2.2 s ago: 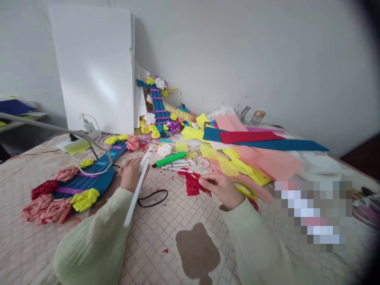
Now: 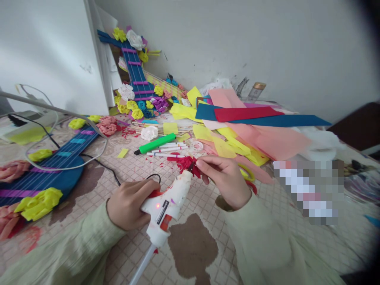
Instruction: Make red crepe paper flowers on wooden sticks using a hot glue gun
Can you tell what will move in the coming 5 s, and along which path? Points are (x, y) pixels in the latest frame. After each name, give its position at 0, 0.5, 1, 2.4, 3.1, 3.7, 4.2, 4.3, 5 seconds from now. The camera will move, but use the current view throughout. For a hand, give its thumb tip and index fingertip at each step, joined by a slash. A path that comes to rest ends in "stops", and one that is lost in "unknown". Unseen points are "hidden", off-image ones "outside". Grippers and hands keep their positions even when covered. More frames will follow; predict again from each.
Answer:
white hot glue gun: (167, 210) (167, 210) (119, 150) (106, 148) stops
red crepe paper flower: (189, 165) (189, 165) (187, 166) (174, 191) (170, 193) (169, 194) (164, 188) (162, 186) (161, 186)
thin wooden stick: hidden hidden hidden (181, 182) (177, 186) (174, 187) (176, 186) (177, 184) (184, 186)
left hand: (151, 200)/(160, 194) (151, 201)/(162, 190) (125, 155)/(126, 165) (179, 200)/(178, 187) (177, 198)/(174, 195) (176, 200)/(173, 195) (173, 192)/(169, 190) (172, 190)/(168, 189) (171, 190)/(168, 189)
right hand: (197, 161)/(198, 172) (198, 160)/(197, 170) (198, 159)/(197, 168) (181, 185)/(180, 194) (178, 188)/(175, 190) (176, 193)/(178, 188) (183, 188)/(177, 185) (184, 187)/(178, 182) (183, 185)/(177, 187)

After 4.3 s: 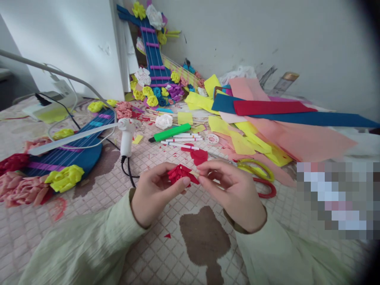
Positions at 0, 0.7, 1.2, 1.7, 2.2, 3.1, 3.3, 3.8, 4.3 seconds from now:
red crepe paper flower: (180, 175) (179, 174) (178, 174) (178, 174) (177, 174) (191, 180) (190, 181) (193, 182) (193, 181)
thin wooden stick: (196, 174) (204, 177) (205, 178) (206, 181) (206, 181) (216, 180) stops
left hand: (191, 180)/(186, 178) (190, 179)/(186, 179) (188, 178)/(187, 177) (188, 178)/(186, 178) (187, 178)/(185, 177) (196, 190)/(192, 175) stops
right hand: (203, 178)/(198, 172) (203, 176)/(197, 177) (203, 176)/(199, 177) (202, 176)/(197, 177) (202, 177)/(196, 179) (199, 189)/(199, 178) (199, 187)/(198, 180) (199, 184)/(197, 178) (199, 185)/(195, 178)

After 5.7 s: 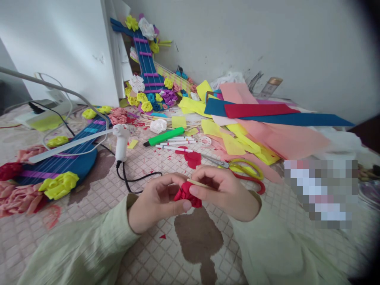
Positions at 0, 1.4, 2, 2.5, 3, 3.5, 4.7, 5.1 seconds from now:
red crepe paper flower: (188, 195) (183, 186) stops
thin wooden stick: (199, 184) (198, 185) (199, 183) (198, 182) (200, 181) (194, 177) (192, 180) (194, 182)
left hand: (192, 206)/(190, 195) (188, 191)/(185, 189) (188, 191)/(186, 189) (189, 190)/(185, 191) (190, 192)/(189, 189) (184, 183)/(184, 182) stops
right hand: (189, 190)/(192, 192) (190, 190)/(192, 191) (191, 190)/(190, 192) (191, 188)/(191, 193) (192, 188)/(195, 194) (195, 178)/(185, 177) (193, 182)/(185, 182) (193, 180)/(185, 179)

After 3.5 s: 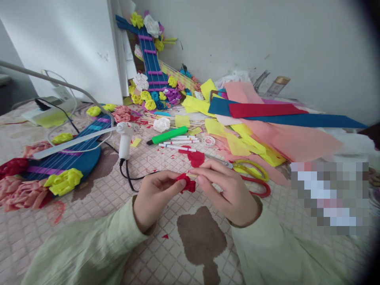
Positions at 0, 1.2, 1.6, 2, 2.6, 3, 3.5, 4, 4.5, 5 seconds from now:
thin wooden stick: (199, 177) (196, 180) (199, 182) (199, 182) (199, 180) (208, 183) (204, 184) stops
right hand: (200, 178)/(190, 177) (197, 183)/(189, 182) (198, 180)/(190, 179) (197, 182)/(187, 177) (198, 180)/(186, 181) (199, 180)/(185, 185) (193, 183)/(192, 183) (192, 182)/(193, 188) stops

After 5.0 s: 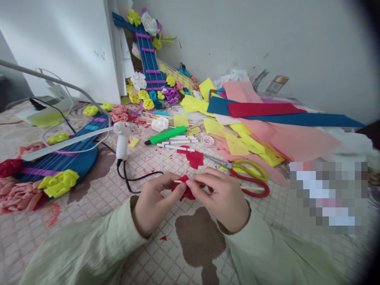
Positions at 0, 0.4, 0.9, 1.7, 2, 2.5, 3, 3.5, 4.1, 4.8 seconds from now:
left hand: (185, 186)/(187, 189) (184, 186)/(188, 186) (188, 189)/(189, 184) (187, 190)/(186, 184) (187, 186)/(186, 188) (183, 182)/(183, 186) (181, 178)/(182, 184) (189, 191)/(186, 181) (189, 191)/(186, 184) (189, 189)/(189, 183)
right hand: (190, 181)/(192, 189) (190, 183)/(190, 187) (193, 179)/(191, 186) (191, 183)/(191, 186) (190, 187)/(189, 191) (188, 190)/(188, 194) (187, 191)/(188, 194) (191, 184)/(194, 186) stops

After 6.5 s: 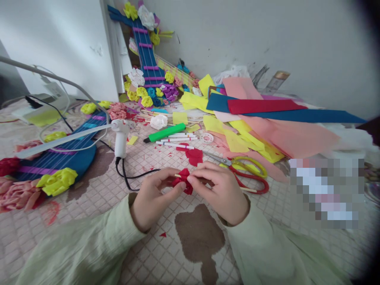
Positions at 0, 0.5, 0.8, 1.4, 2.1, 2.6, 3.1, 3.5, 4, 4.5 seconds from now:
thin wooden stick: (204, 181) (203, 182) (202, 181) (204, 179) (207, 171) (206, 175) (205, 179) stops
left hand: (186, 185)/(187, 178) (183, 180)/(186, 178) (183, 181)/(187, 178) (185, 183)/(187, 178) (179, 180)/(180, 168) (185, 183)/(187, 171) (188, 184)/(186, 180) stops
right hand: (191, 177)/(187, 182) (189, 180)/(186, 184) (189, 180)/(187, 176) (192, 178)/(190, 181) (196, 172)/(194, 175) (194, 176)/(192, 179) (194, 176)/(191, 181) (193, 177)/(190, 182) (192, 178)/(190, 181) (191, 180)/(188, 182)

